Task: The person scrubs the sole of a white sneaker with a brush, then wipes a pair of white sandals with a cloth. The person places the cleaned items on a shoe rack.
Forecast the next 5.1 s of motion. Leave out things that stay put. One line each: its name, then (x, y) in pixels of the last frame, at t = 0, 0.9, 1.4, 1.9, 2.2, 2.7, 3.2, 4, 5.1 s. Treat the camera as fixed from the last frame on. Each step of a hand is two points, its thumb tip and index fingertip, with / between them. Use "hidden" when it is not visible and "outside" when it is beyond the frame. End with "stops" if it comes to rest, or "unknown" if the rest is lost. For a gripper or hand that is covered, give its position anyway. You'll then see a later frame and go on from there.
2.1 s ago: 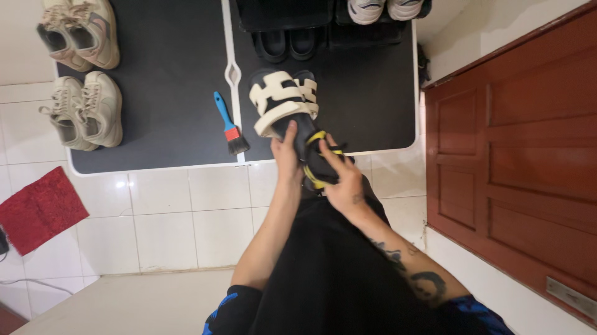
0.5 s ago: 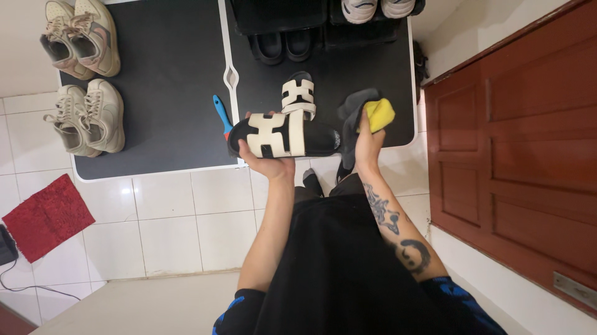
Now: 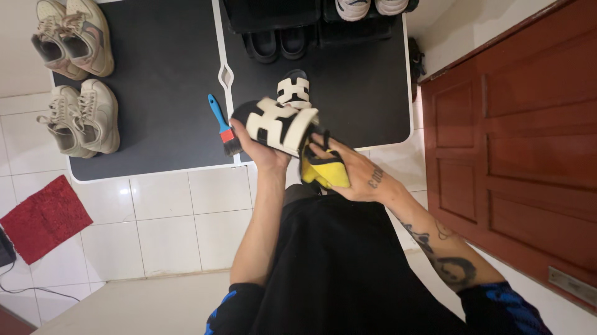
white-strapped black sandal: (285, 130) (298, 149) (272, 142) (281, 143) (281, 141) (282, 138) (271, 136) (280, 141) (269, 142)
yellow and gray cloth: (324, 166) (308, 178) (366, 169) (344, 138) (346, 147) (346, 132) (351, 141) stops
left hand: (229, 121)/(264, 99) (253, 133)/(296, 120) (212, 146)/(243, 112) (233, 155)/(248, 113) (227, 148)/(247, 110) (238, 146)/(253, 110) (218, 149)/(234, 105) (233, 154)/(245, 110) (218, 160)/(227, 116)
right hand: (328, 182)/(314, 148) (298, 191)/(292, 159) (351, 168)/(353, 147) (344, 121)/(330, 126) (355, 123)/(335, 126) (335, 123)/(341, 118) (356, 130)/(341, 130) (344, 139)/(340, 129) (355, 132)/(342, 128)

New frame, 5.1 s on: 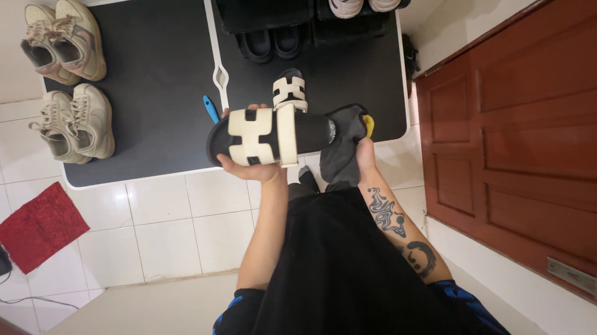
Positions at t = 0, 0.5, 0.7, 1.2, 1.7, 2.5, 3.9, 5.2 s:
white-strapped black sandal: (270, 136) (270, 139) (274, 142) (266, 125) (329, 59) (398, 24) (290, 64) (290, 64)
white-strapped black sandal: (290, 92) (290, 92) (290, 92) (290, 92) (290, 92) (290, 92) (290, 92) (303, 87)
yellow and gray cloth: (347, 140) (341, 133) (341, 131) (355, 128) (359, 121) (404, 128) (354, 109) (321, 127)
left hand: (218, 155)/(227, 112) (227, 154)/(233, 111) (239, 152)/(245, 111) (229, 125)/(259, 95) (277, 92)/(304, 89) (349, 114)/(334, 96) (284, 114)/(281, 115) (305, 94)/(286, 89)
right hand: (353, 127)/(340, 124) (327, 132)/(332, 121) (331, 124)/(336, 116) (362, 115)/(348, 114) (339, 121)/(344, 117) (398, 115)/(401, 120) (358, 100)/(352, 97) (317, 122)/(314, 123)

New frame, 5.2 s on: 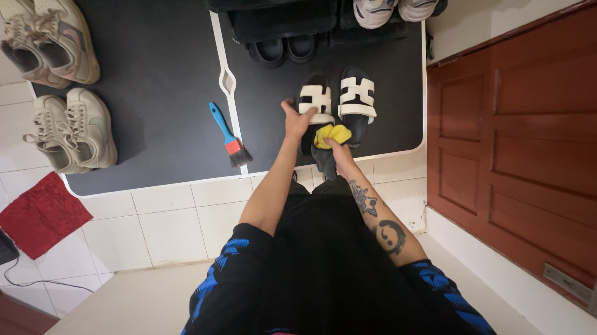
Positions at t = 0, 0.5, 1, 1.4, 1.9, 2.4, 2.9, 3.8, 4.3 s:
white-strapped black sandal: (314, 108) (290, 142) (292, 163) (290, 169) (301, 188) (309, 195) (313, 194) (311, 226) (311, 188)
yellow and gray cloth: (330, 142) (371, 134) (317, 110) (360, 105) (311, 172) (319, 176) (314, 178) (296, 191) (376, 143)
left hand: (314, 107)/(292, 99) (270, 134)/(280, 124) (268, 142)/(290, 130) (261, 144)/(290, 136) (274, 156)/(300, 150) (286, 159)/(308, 147) (291, 160)/(308, 146) (299, 176)/(296, 147) (273, 159)/(303, 148)
right hand: (326, 138)/(322, 136) (381, 134)/(377, 121) (305, 117)/(309, 98) (356, 107)/(367, 81) (313, 176)/(301, 165) (316, 167)/(307, 153) (311, 177)/(301, 160) (315, 210)/(289, 190) (389, 136)/(382, 111)

